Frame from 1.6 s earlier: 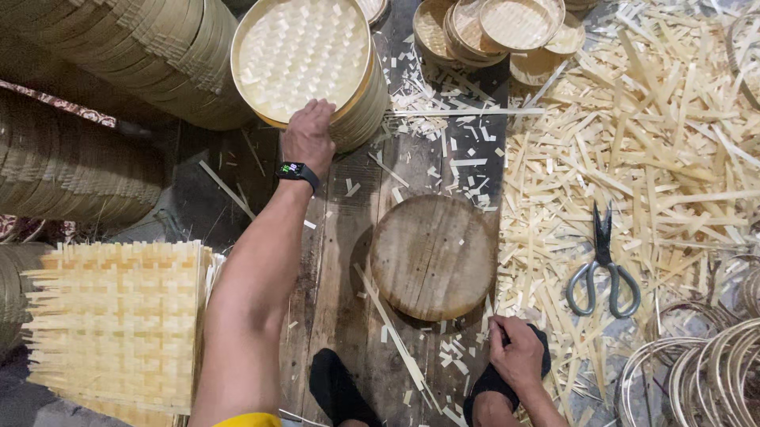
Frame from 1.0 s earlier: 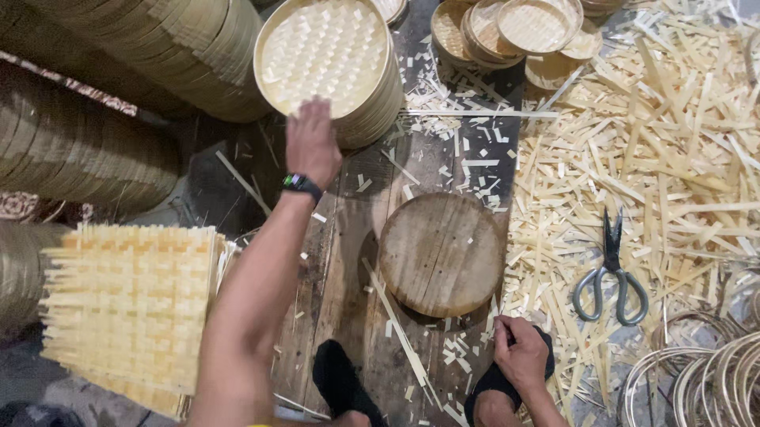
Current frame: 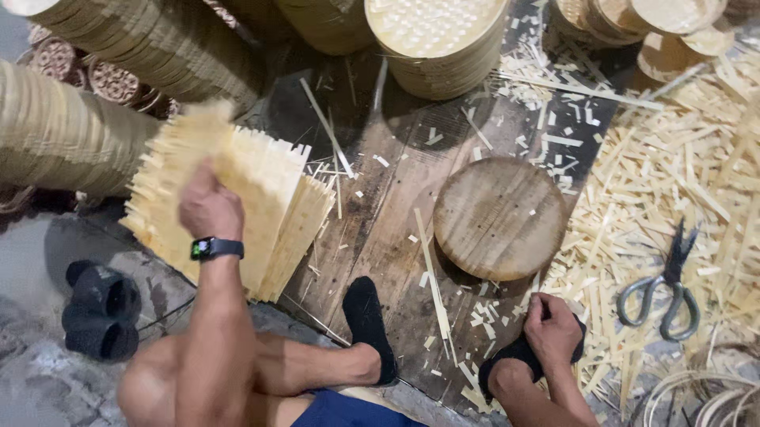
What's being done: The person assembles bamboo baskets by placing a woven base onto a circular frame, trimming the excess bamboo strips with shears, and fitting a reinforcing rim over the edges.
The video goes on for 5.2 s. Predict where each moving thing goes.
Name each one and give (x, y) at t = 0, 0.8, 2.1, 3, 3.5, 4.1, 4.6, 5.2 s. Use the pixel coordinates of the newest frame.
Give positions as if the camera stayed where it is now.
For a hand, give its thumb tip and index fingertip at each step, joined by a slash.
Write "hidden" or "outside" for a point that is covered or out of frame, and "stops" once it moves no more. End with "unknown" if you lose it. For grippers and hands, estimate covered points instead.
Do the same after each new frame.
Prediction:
yellowish woven bamboo mat: (188, 166) (516, 224) (528, 220) stops
bamboo rim hoop: hidden hidden outside (558, 425) (550, 284) (570, 302) (556, 244) (530, 210)
left hand: (223, 180)/(219, 163) (444, 220)/(427, 208) (553, 233)/(558, 210) (536, 226)/(506, 290) (492, 189)/(515, 220) (517, 195)/(504, 221) (483, 150)/(475, 176) (442, 160)/(442, 181)
right hand: (535, 298)/(537, 296) (554, 260)/(564, 257) outside (530, 298)/(548, 297) (649, 240)/(687, 223) (651, 222)/(658, 242) (717, 247)/(668, 271) (663, 244)/(642, 218)

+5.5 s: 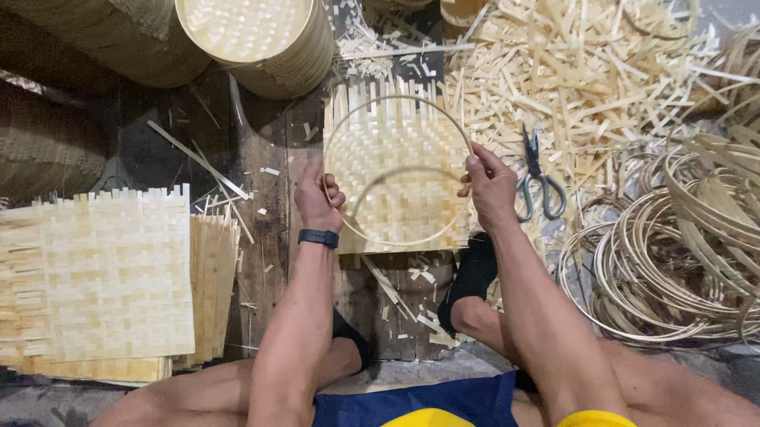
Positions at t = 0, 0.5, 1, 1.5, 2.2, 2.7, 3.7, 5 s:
gray-handled shears: (536, 178) (536, 178) (536, 178) (536, 178) (536, 178) (536, 178) (536, 178) (526, 212)
yellowish woven bamboo mat: (395, 170) (395, 170) (395, 170) (395, 170) (394, 152) (393, 165) (393, 186) (395, 202)
bamboo rim hoop: (398, 171) (394, 186) (394, 181) (392, 183) (399, 169) (397, 175) (393, 191) (394, 206)
left hand: (316, 163)/(322, 167) (336, 192)/(328, 187) (335, 192)/(328, 188) (333, 188)/(328, 184) (377, 135)/(373, 119) (389, 120)/(387, 121) (352, 138)/(347, 155) (425, 216)/(364, 180)
right hand: (470, 158)/(469, 146) (451, 180)/(457, 169) (452, 168)/(457, 165) (449, 168)/(455, 166) (370, 233)/(377, 185) (393, 168)/(390, 147) (429, 127)/(429, 150) (513, 232)/(521, 232)

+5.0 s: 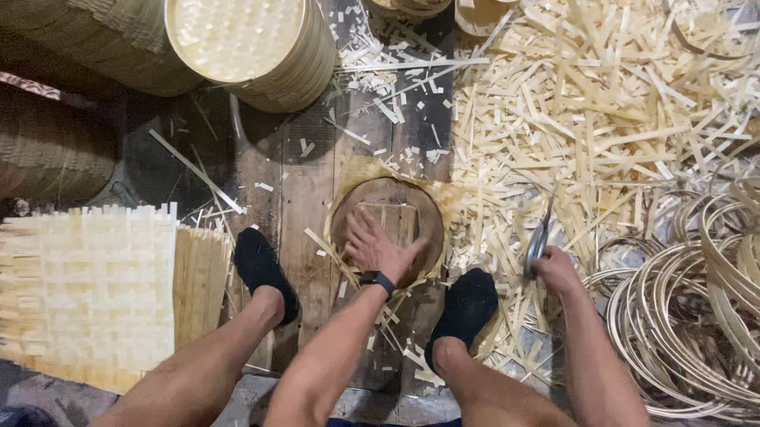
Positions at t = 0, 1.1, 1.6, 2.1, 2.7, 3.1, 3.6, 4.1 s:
round wooden mold: (387, 228) (407, 236) (406, 235) (399, 239) (395, 246) (387, 246) stops
gray-handled shears: (540, 237) (484, 237) (468, 221) (459, 220) (470, 226) (463, 225) (460, 231) (444, 223)
yellowish woven bamboo mat: (387, 228) (407, 236) (406, 235) (397, 241) (393, 248) (385, 245) stops
bamboo rim hoop: (387, 230) (406, 238) (405, 237) (399, 239) (395, 246) (387, 247) stops
left hand: (420, 242)/(358, 202) (413, 274)/(420, 202) (399, 275)/(426, 212) (423, 268)/(392, 204) (398, 286)/(411, 218) (417, 259)/(373, 209) (408, 283)/(393, 212) (388, 297)/(414, 229)
right hand: (522, 259)/(532, 258) (489, 247)/(503, 237) (481, 239)/(498, 223) (468, 230)/(484, 227) (471, 230)/(490, 217) (464, 235)/(484, 227) (459, 234)/(485, 226) (460, 232)/(477, 216)

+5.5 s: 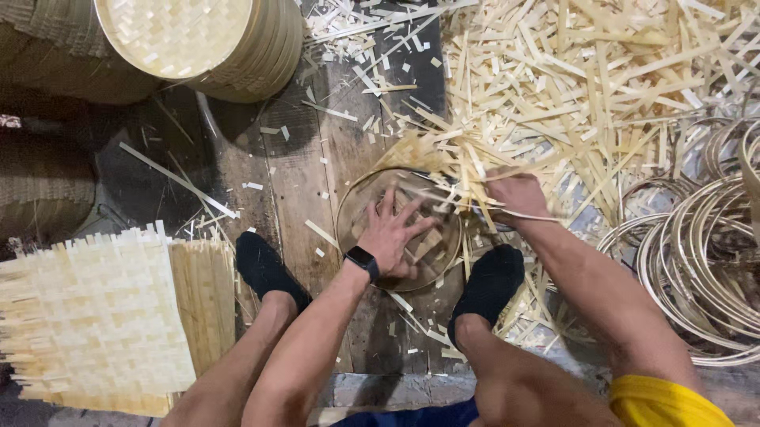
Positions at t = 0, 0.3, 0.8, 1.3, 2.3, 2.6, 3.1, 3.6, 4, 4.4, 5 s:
round wooden mold: (399, 229) (402, 223) (400, 223) (404, 227) (413, 235) (417, 241) (414, 232) (413, 233) (405, 211) (435, 198) (479, 217)
gray-handled shears: (477, 208) (476, 212) (493, 206) (487, 193) (585, 155) stops
yellowish woven bamboo mat: (399, 225) (403, 221) hidden hidden hidden hidden hidden hidden hidden (418, 187) (381, 197)
bamboo rim hoop: (399, 229) (403, 223) (401, 222) (406, 226) (418, 230) (424, 235) (418, 231) (414, 235) (405, 212) (422, 191) (381, 197)
left hand: (411, 274)/(438, 215) (443, 235)/(399, 185) (436, 250)/(413, 186) (432, 264)/(430, 200) (418, 174)/(407, 167) (433, 174)/(423, 172) (360, 208)/(355, 211) (352, 221)/(356, 220) (370, 246)/(376, 247) (387, 232)/(378, 215) (321, 191)/(332, 196)
right hand: (491, 196)/(499, 184) (486, 196)/(497, 178) (502, 206)/(510, 174) (507, 191)/(510, 185) (531, 201)/(551, 184) (469, 217)/(474, 220) (468, 244)/(476, 236) (471, 236)/(468, 238) (460, 228)/(459, 239) (424, 249)/(482, 172) (516, 242)/(494, 202)

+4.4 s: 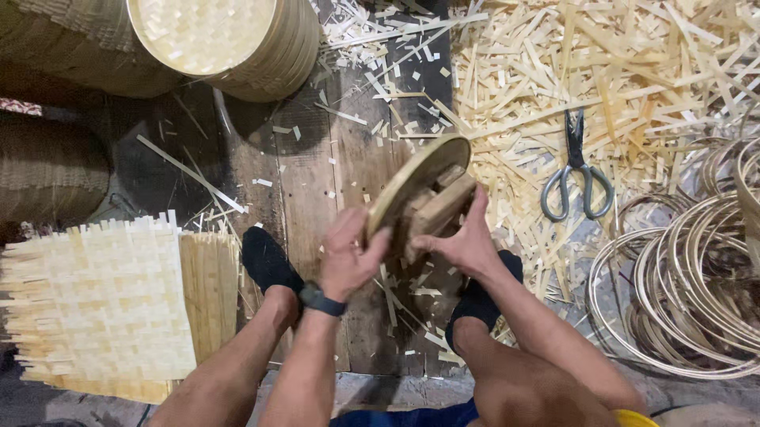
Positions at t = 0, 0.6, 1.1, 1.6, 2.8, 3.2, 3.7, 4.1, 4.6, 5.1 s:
round wooden mold: (430, 199) (471, 220) (439, 220) (436, 216) (436, 216) (436, 216) (436, 216) (436, 216) hidden hidden
yellowish woven bamboo mat: (413, 183) (377, 191) (362, 199) (395, 205) outside (222, 0) stops
bamboo rim hoop: (417, 187) (377, 191) (362, 199) (395, 205) outside (222, 0) stops
pale woven bamboo mat: (112, 299) (112, 299) (112, 299) (112, 299) (112, 299) (112, 299) (75, 299) (250, 145) (399, 194) (411, 191)
left hand: (382, 228)/(374, 212) (319, 186)/(330, 193) (285, 170)/(289, 186) (450, 234)/(438, 202) (224, 70)/(234, 52) (196, 199)/(104, 169) (125, 286)/(111, 278) (309, 265)/(308, 242) (338, 212)/(329, 206) (345, 210)/(333, 212)
right hand: (417, 247)/(476, 175) (505, 242)/(486, 206) (477, 235)/(454, 241) (483, 253)/(483, 256) (478, 245)/(482, 249) (468, 240)/(465, 251) (449, 260)/(444, 267) (480, 226)/(459, 228) (466, 209)/(469, 202) (714, 209)/(753, 200)

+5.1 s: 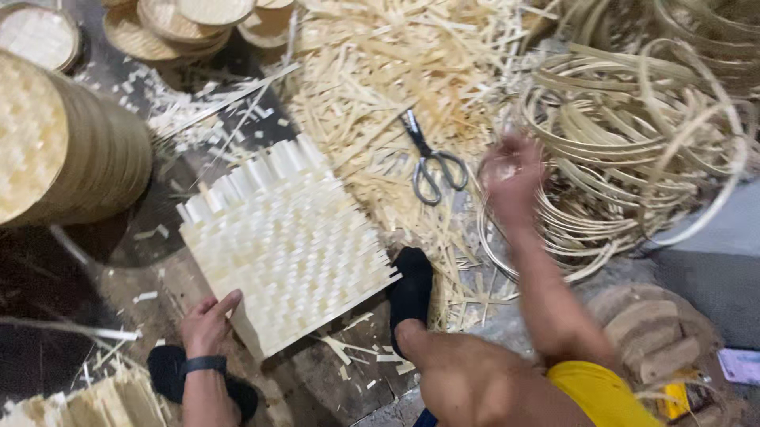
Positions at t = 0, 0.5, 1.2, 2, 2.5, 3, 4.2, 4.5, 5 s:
bamboo rim hoop: (686, 142) (723, 134) (364, 405) (269, 268) (270, 276) (277, 278) (287, 253) stops
left hand: (235, 295)/(225, 303) (176, 286)/(144, 286) (213, 343)/(262, 330) (131, 305)/(181, 290) (140, 275)/(160, 299) (147, 271)/(170, 288) (238, 284)/(225, 279) stops
right hand: (492, 158)/(508, 142) (634, 180)/(640, 179) (255, 362)/(263, 338) (320, 179)/(314, 171) (338, 166)/(327, 198) (344, 177)/(349, 210) (333, 213)/(340, 203) (335, 209)/(343, 199) (341, 210)/(348, 202)

